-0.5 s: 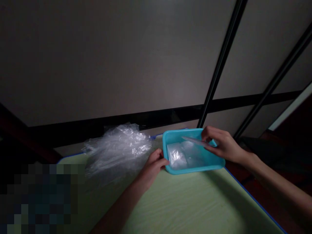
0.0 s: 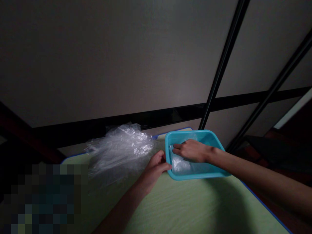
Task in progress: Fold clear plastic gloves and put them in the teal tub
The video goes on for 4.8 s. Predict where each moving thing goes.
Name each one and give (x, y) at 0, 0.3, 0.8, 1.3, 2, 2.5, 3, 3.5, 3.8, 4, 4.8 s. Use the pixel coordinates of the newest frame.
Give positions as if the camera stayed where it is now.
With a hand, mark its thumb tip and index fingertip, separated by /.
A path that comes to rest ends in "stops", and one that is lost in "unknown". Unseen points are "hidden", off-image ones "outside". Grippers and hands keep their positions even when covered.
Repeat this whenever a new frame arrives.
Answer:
teal plastic tub: (197, 155) (196, 154) (195, 153) (191, 150) (196, 155) stops
clear plastic glove: hidden hidden hidden hidden hidden hidden (124, 151) (133, 151) (141, 155) (136, 161) (129, 195)
left hand: (171, 166)/(170, 159) (171, 165)/(170, 159) (171, 164)/(168, 159) (173, 153)/(170, 153) (120, 161)/(119, 154) (120, 159)/(120, 153) (125, 159)/(124, 151) (124, 147)/(128, 150) (133, 151)/(134, 161) (125, 146)/(130, 154) (138, 188)/(146, 201)
right hand: (180, 155)/(177, 154) (179, 164)/(174, 154) (183, 161)/(174, 159) (190, 157)/(183, 157) outside outside outside (177, 232)/(165, 228) (169, 213)/(157, 196) (152, 205)/(148, 179) (161, 164)/(154, 156)

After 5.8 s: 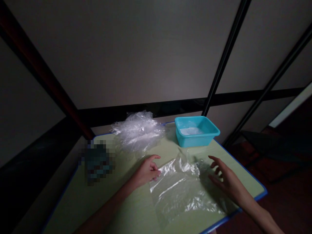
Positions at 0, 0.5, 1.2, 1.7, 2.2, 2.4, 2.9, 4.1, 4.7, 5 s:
clear plastic glove: (184, 189) (177, 185) (177, 174) (183, 176) (186, 191) (186, 190) (184, 188) (185, 192) stops
left hand: (161, 174)/(161, 160) (160, 169)/(163, 155) (169, 200)/(174, 197) (182, 201)/(188, 175) (190, 233)/(194, 195) unknown
right hand: (208, 175)/(207, 159) (183, 162)/(177, 160) (205, 178)/(204, 183) (211, 171)/(201, 168) (178, 171)/(172, 163) (184, 169)/(181, 168) (190, 156)/(187, 155) (192, 162)/(188, 154) (199, 157)/(197, 150) (205, 156)/(203, 151)

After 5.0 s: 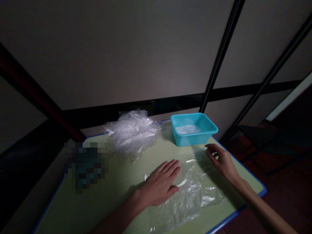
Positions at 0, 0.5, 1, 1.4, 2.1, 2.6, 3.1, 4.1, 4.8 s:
clear plastic glove: (183, 192) (182, 191) (181, 193) (176, 201) (171, 202) (169, 202) (173, 180) (173, 170) (172, 171)
left hand: (177, 189)/(182, 169) (177, 190)/(183, 168) (175, 198)/(184, 183) (172, 215)/(175, 205) (160, 208)/(170, 201) (149, 191)/(155, 192) (148, 202)/(153, 189) (155, 174)/(152, 164) (150, 180)/(154, 164)
right hand: (203, 155)/(201, 150) (201, 178)/(197, 158) (198, 173)/(190, 160) (180, 172)/(169, 158) (189, 200)/(175, 184) outside/(181, 232) (193, 176)/(187, 188) (191, 175)/(194, 160) (194, 183)/(192, 166)

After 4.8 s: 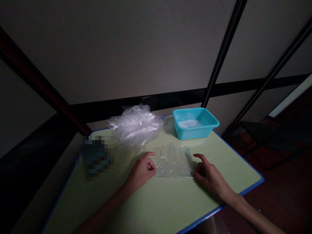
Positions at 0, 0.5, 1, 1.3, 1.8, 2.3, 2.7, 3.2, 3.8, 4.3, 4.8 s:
clear plastic glove: (174, 162) (175, 162) (175, 161) (176, 162) (173, 162) (173, 161) (172, 166) (172, 174) (174, 176) (175, 176) (177, 176)
left hand: (153, 170)/(157, 156) (164, 168)/(169, 153) (169, 173)/(170, 155) (170, 183)/(173, 160) (164, 195)/(167, 166) (162, 184)/(168, 169) (155, 158)/(154, 163) (177, 151)/(175, 146) (156, 166)/(161, 163) (154, 166)/(160, 161) (180, 192)/(177, 157)
right hand: (195, 173)/(193, 157) (192, 162)/(189, 149) (188, 154)/(184, 142) (191, 167)/(183, 152) (193, 195)/(183, 168) (194, 174)/(190, 176) (192, 163)/(193, 168) (194, 189)/(202, 185) (178, 181)/(175, 154) (183, 182)/(179, 154) (185, 196)/(178, 161)

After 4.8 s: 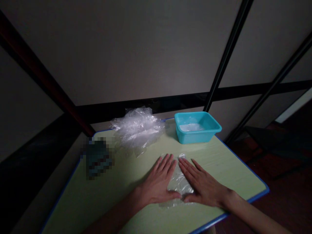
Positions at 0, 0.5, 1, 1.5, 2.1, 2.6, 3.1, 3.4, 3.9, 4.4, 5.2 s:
clear plastic glove: (177, 181) (176, 180) (175, 180) (175, 180) (174, 171) (173, 164) (173, 164) (174, 166) (179, 164) (180, 165) (174, 172)
left hand: (180, 198)/(178, 161) (165, 171)/(167, 156) (161, 168)/(162, 167) (161, 170)/(163, 170) (157, 167)/(157, 163) (157, 165)/(155, 158) (155, 164)/(155, 158) (151, 161)/(151, 158) (178, 174)/(180, 158) (186, 182)/(181, 158) (151, 160)/(158, 146)
right hand: (185, 202)/(178, 165) (203, 210)/(189, 185) (200, 202)/(194, 204) (195, 188)/(186, 185) (190, 167)/(187, 163) (188, 162)/(189, 156) (189, 164)/(191, 155) (192, 165)/(192, 159) (183, 176)/(180, 156) (182, 177)/(181, 157) (193, 180)/(188, 168)

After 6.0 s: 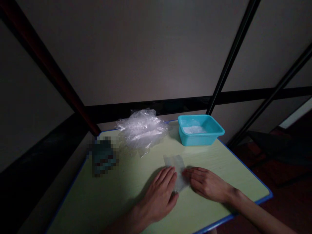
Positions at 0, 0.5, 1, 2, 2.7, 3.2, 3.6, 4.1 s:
clear plastic glove: (177, 172) (176, 165) (175, 163) (173, 165) (173, 165) (173, 163) (175, 161) (184, 155)
left hand: (176, 194)/(179, 175) (170, 174)/(172, 165) (167, 167)/(165, 151) (177, 177)/(174, 160) (177, 178)/(174, 160) (174, 180)/(172, 159) (169, 166)/(171, 162) (177, 150)/(177, 151)
right hand: (191, 184)/(187, 184) (183, 162)/(185, 164) (182, 161)/(178, 154) (175, 177)/(172, 158) (175, 178)/(172, 158) (182, 168)/(178, 167) (182, 158)/(182, 161) (188, 152)/(189, 150)

